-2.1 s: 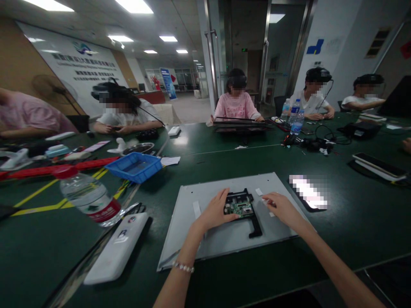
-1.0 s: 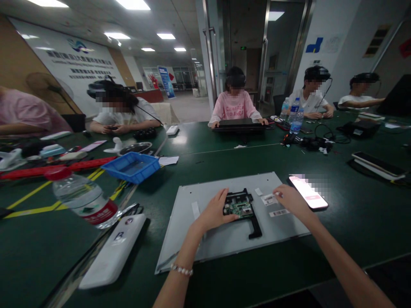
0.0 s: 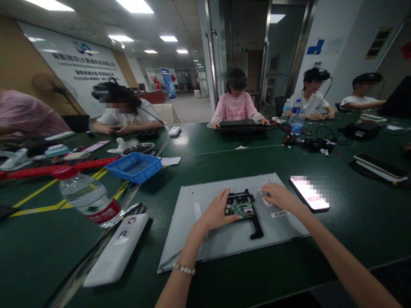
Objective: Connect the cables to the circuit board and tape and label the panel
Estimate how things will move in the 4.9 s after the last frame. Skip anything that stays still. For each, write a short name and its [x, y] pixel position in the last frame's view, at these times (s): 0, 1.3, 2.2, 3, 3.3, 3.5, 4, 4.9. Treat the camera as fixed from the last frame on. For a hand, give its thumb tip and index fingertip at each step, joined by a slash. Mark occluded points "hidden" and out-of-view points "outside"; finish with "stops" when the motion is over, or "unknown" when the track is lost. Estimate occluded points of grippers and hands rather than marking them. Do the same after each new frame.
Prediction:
short white tape piece: [260, 191] hidden hidden hidden hidden [230, 188] stops
small white tape strip: hidden [276, 196] [278, 194] [277, 197] [275, 198] [276, 198] [275, 198] [257, 206]
left hand: [238, 218]/[231, 189] [238, 218]/[231, 188] [233, 192]/[236, 192] [234, 189]/[234, 191] [239, 195]/[242, 193] [251, 206]/[255, 202] [257, 212]/[259, 209] [249, 211]/[257, 206]
right hand: [265, 196]/[260, 192] [235, 194]/[230, 194] [279, 193]/[274, 188] [280, 201]/[275, 195] [280, 201]/[275, 196] [280, 201]/[275, 197] [279, 201]/[274, 194] [260, 205]/[257, 206]

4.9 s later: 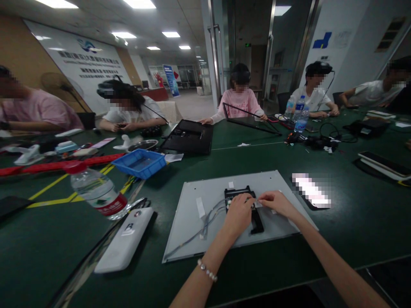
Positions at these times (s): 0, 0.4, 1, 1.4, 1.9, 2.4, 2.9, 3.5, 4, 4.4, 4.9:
small white tape strip: [258, 203] [255, 201] [255, 200] [258, 199] [260, 204] [260, 204] [259, 202] [262, 196] [265, 195] stops
left hand: [249, 207]/[257, 202] [256, 210]/[259, 209] [256, 210]/[260, 207] [258, 207]/[263, 205] unknown
right hand: [260, 201]/[258, 202] [260, 203]/[256, 203] [262, 200]/[258, 199] [263, 198]/[258, 197] [266, 198]/[261, 198] [266, 195]/[261, 194] [261, 206]/[256, 199] [265, 196]/[263, 198] [269, 195]/[266, 195] [269, 196]/[264, 195] [271, 195]/[265, 192]

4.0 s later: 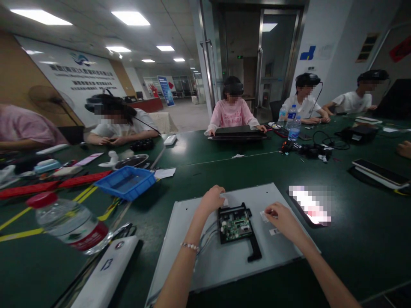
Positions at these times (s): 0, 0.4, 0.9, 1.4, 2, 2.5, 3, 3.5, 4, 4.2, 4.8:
short white tape piece: [223, 197] [225, 200] [226, 200] [227, 199] [228, 202] [227, 202] [234, 197] [240, 192] [258, 200] stops
small white tape strip: [264, 216] [264, 213] [264, 212] [265, 214] [269, 220] [270, 224] [272, 229] stops
left hand: [221, 199]/[226, 194] [222, 200]/[226, 199] [223, 197]/[226, 197] [223, 197]/[227, 194] [220, 204]/[223, 199] [229, 217]/[227, 203] [229, 219]/[225, 204] [230, 219]/[225, 204] [229, 218]/[225, 203] stops
right hand: [268, 214]/[265, 214] [268, 216]/[263, 214] [271, 214]/[264, 211] [271, 217]/[266, 214] [271, 212]/[267, 209] [229, 206]/[225, 201] [228, 203]/[227, 205] [242, 197]/[241, 197] [261, 201]/[258, 200] [262, 202]/[257, 201] [265, 204]/[261, 200]

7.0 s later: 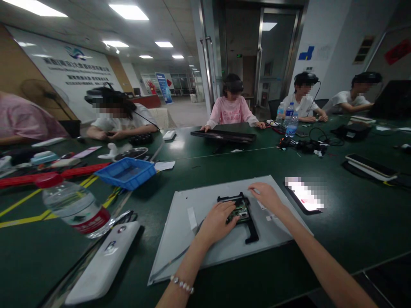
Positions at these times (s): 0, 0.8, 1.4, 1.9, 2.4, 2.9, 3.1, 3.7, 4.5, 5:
short white tape piece: [250, 190] [234, 195] [235, 196] [236, 197] [248, 195] [259, 192] stops
right hand: [251, 190]/[247, 189] [238, 198]/[234, 198] [237, 197]/[236, 199] [242, 198]/[235, 196] [241, 194]/[237, 194] [269, 198]/[260, 192] [271, 203]/[265, 196] [269, 203]/[264, 197] [268, 200]/[264, 196] [264, 196]/[260, 194]

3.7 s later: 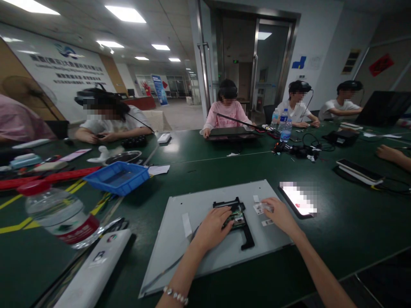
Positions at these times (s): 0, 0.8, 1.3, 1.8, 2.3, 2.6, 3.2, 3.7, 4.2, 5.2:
short white tape piece: [256, 198] [256, 198] [257, 198] [240, 197] hidden hidden hidden hidden [245, 195] [228, 199]
right hand: [266, 209]/[261, 203] [265, 206]/[261, 202] [260, 202]/[256, 200] [242, 196]/[239, 196] [234, 204]/[233, 205] [235, 204]/[235, 206] [235, 205]/[234, 206] [235, 203]/[232, 203] [249, 198]/[246, 198] [229, 197]/[227, 198]

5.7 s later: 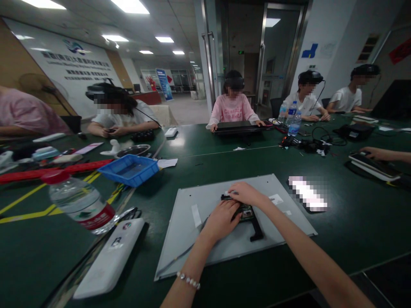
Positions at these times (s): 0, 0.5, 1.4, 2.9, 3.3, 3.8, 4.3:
small white tape strip: [274, 199] [274, 199] [257, 207] [257, 209] stops
long white tape strip: [196, 216] [196, 216] [196, 216] [199, 217] [208, 217] [209, 221] [210, 223]
left hand: [241, 215]/[244, 207] [244, 214]/[246, 206] [256, 226]/[258, 211] [199, 209]/[201, 205] [203, 206]/[205, 206] [207, 213]/[209, 212] [208, 213]/[212, 211]
right hand: [231, 194]/[229, 194] [275, 203]/[270, 198] [260, 208]/[259, 207] [262, 205]/[259, 206] [259, 201]/[254, 202] [221, 234]/[214, 233] [219, 235]/[217, 236]

